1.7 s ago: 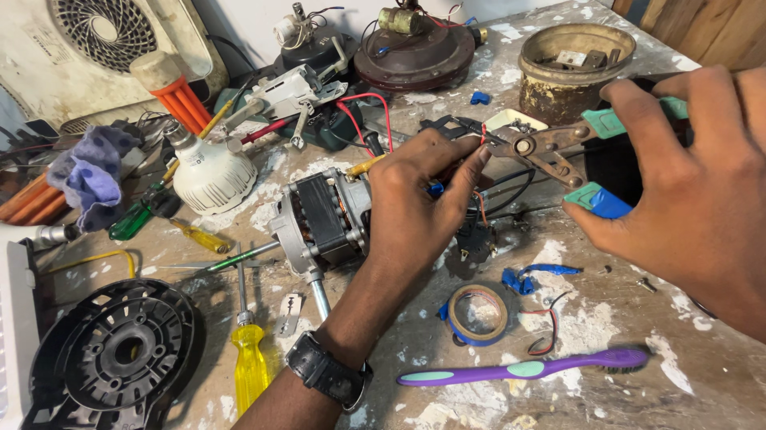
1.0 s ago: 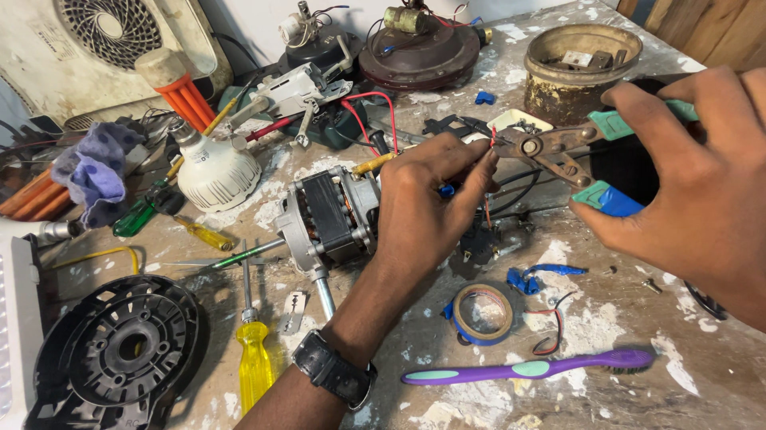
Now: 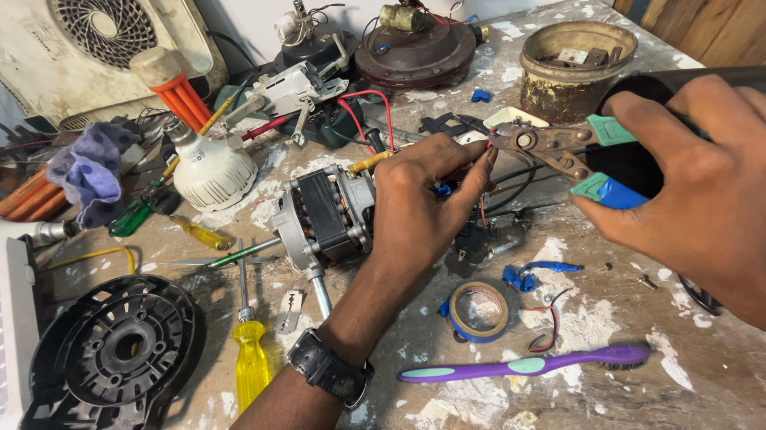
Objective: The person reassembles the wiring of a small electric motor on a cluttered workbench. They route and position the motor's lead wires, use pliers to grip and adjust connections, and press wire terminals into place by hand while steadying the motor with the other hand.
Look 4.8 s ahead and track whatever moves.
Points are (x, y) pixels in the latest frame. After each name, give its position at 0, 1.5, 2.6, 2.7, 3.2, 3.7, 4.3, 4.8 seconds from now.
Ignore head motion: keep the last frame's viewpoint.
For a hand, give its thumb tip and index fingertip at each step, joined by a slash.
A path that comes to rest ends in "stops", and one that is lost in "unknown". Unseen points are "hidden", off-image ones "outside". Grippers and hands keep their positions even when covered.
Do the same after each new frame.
rusty pliers with green and blue handles: (577, 153) (575, 141) (569, 146) (562, 131) (568, 156) (623, 94) (561, 128) (599, 138)
red motor lead wires: (490, 143) (483, 142) (480, 142) (481, 142) (485, 145) (493, 163) hidden hidden
left hand: (486, 159)/(486, 146) (485, 157)/(484, 146) (482, 156)/(482, 139) (484, 160)/(484, 140) (486, 162)/(483, 145) (520, 190)/(504, 112) (620, 183)/(525, 69) (585, 206)/(592, 105)
right hand: (599, 199)/(617, 106) (609, 181)/(624, 143) (607, 175)/(617, 154) (625, 170)/(629, 153) (652, 154)/(667, 107) (658, 163)/(649, 114) (628, 144)/(657, 67) (571, 201)/(642, 90)

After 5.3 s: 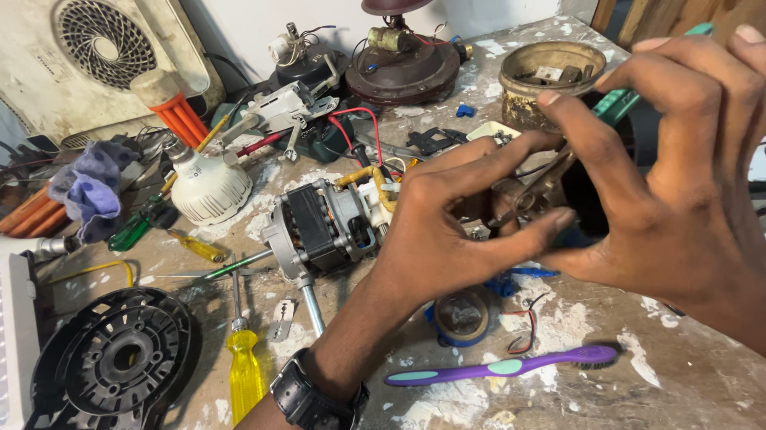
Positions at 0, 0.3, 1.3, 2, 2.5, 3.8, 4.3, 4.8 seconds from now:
rusty pliers with green and blue handles: (563, 161) (571, 167) (557, 184) (485, 251) (493, 244) (485, 247) (499, 244) (542, 189)
red motor lead wires: hidden (447, 179) (475, 155) (466, 158) (461, 167) (446, 186) (463, 174) (467, 172)
left hand: (551, 221)/(538, 137) (496, 147)/(476, 105) (468, 167)/(470, 152) (454, 167)/(466, 153) (439, 180)/(473, 143) (447, 203)/(451, 170) (453, 182)/(461, 152) (463, 185)/(470, 171)
right hand: (535, 215)/(555, 102) (560, 204)/(585, 103) (547, 221)/(570, 142) (488, 297)/(466, 176) (497, 291)/(467, 179) (494, 292)/(462, 192) (496, 287)/(475, 178) (522, 222)/(549, 158)

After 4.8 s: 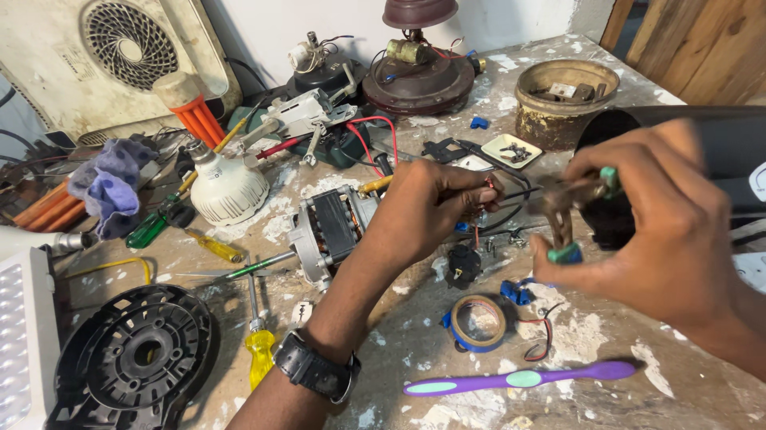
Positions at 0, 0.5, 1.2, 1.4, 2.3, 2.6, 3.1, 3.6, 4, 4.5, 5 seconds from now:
rusty pliers with green and blue handles: (567, 205) (567, 208) (571, 211) (570, 211) (564, 216) (564, 216) (566, 214) (557, 226) stops
red motor lead wires: (490, 185) (503, 184) (508, 184) stops
right hand: (545, 236)/(576, 176) (561, 262)/(596, 162) (561, 255)/(602, 183) (562, 256)/(606, 189) (553, 254)/(611, 203) (558, 263)/(619, 221) (552, 258)/(610, 217) (537, 271)/(614, 221) (535, 264)/(610, 223) (544, 258)/(614, 224) (539, 266)/(606, 226)

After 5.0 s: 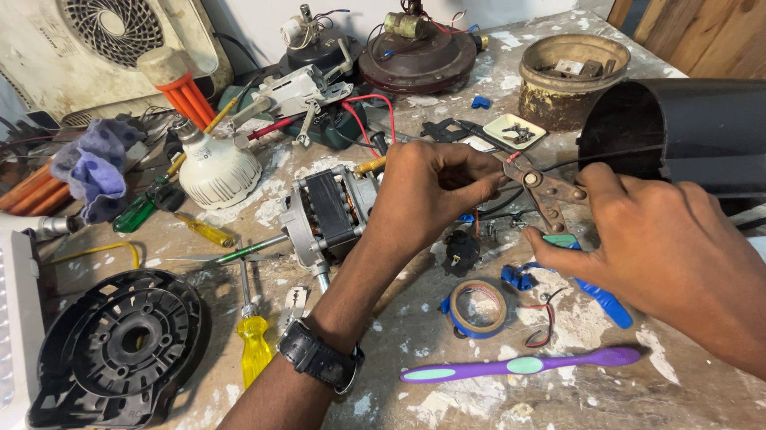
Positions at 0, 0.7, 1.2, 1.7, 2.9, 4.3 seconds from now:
right hand: (537, 251)/(609, 209) (539, 244)/(605, 210) (542, 243)/(609, 208) (554, 248)/(618, 223) (528, 248)/(603, 211) (533, 246)/(612, 213)

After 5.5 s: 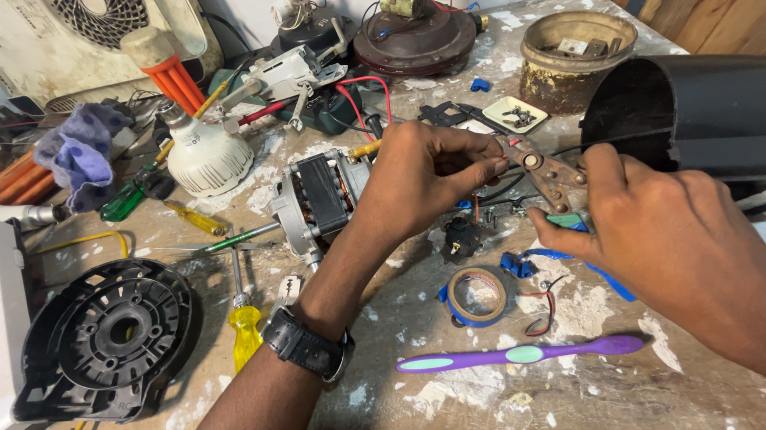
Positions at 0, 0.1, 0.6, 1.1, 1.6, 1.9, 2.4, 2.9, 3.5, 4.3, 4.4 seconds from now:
rusty pliers with green and blue handles: (560, 189) (560, 189) (559, 192) (560, 193) (551, 202) (548, 203) (561, 195) (552, 225) (545, 262) (548, 285) (548, 285)
red motor lead wires: (507, 148) (509, 148) (504, 148) (505, 145) (499, 144) (499, 146) (497, 152) (499, 136) (502, 157) (482, 166) (470, 177)
left hand: (496, 167)/(498, 154) (495, 168)/(498, 156) (495, 166)/(498, 152) (493, 167)/(498, 153) (492, 156)/(495, 147) (490, 158)/(499, 143) (489, 159)/(495, 158) (491, 150)/(500, 140) (484, 159)/(506, 143) (471, 174)/(468, 151) (458, 180)/(457, 159)
right hand: (544, 233)/(622, 203) (544, 232)/(624, 204) (546, 238)/(625, 211) (546, 231)/(620, 205) (529, 247)/(619, 199) (528, 248)/(611, 201) (538, 232)/(618, 184) (529, 263)/(603, 192) (525, 297)/(566, 227) (492, 170)/(487, 162) (495, 180)/(484, 169)

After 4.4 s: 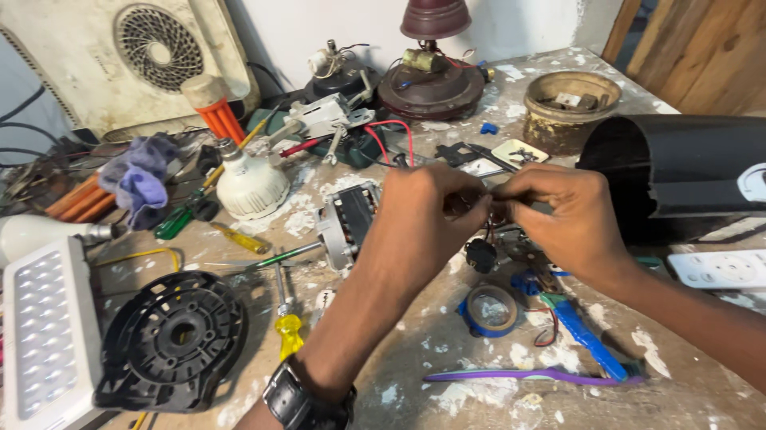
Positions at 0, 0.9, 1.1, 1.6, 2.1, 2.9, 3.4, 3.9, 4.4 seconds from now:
red motor lead wires: (491, 203) (476, 218) (475, 215) (478, 210) (480, 216) (489, 211) stops
left hand: (483, 205)/(482, 188) (470, 224)/(467, 211) (472, 224)/(467, 205) (477, 237)/(476, 199) (417, 187)/(414, 178) (442, 215)/(457, 241) (467, 223)/(463, 195) (468, 223)/(466, 202) (474, 212)/(478, 205)
right hand: (510, 206)/(501, 196) (487, 225)/(480, 207) (485, 225)/(480, 206) (500, 227)/(490, 216) (506, 231)/(483, 212) (501, 215)/(495, 203) (500, 223)/(496, 210) stops

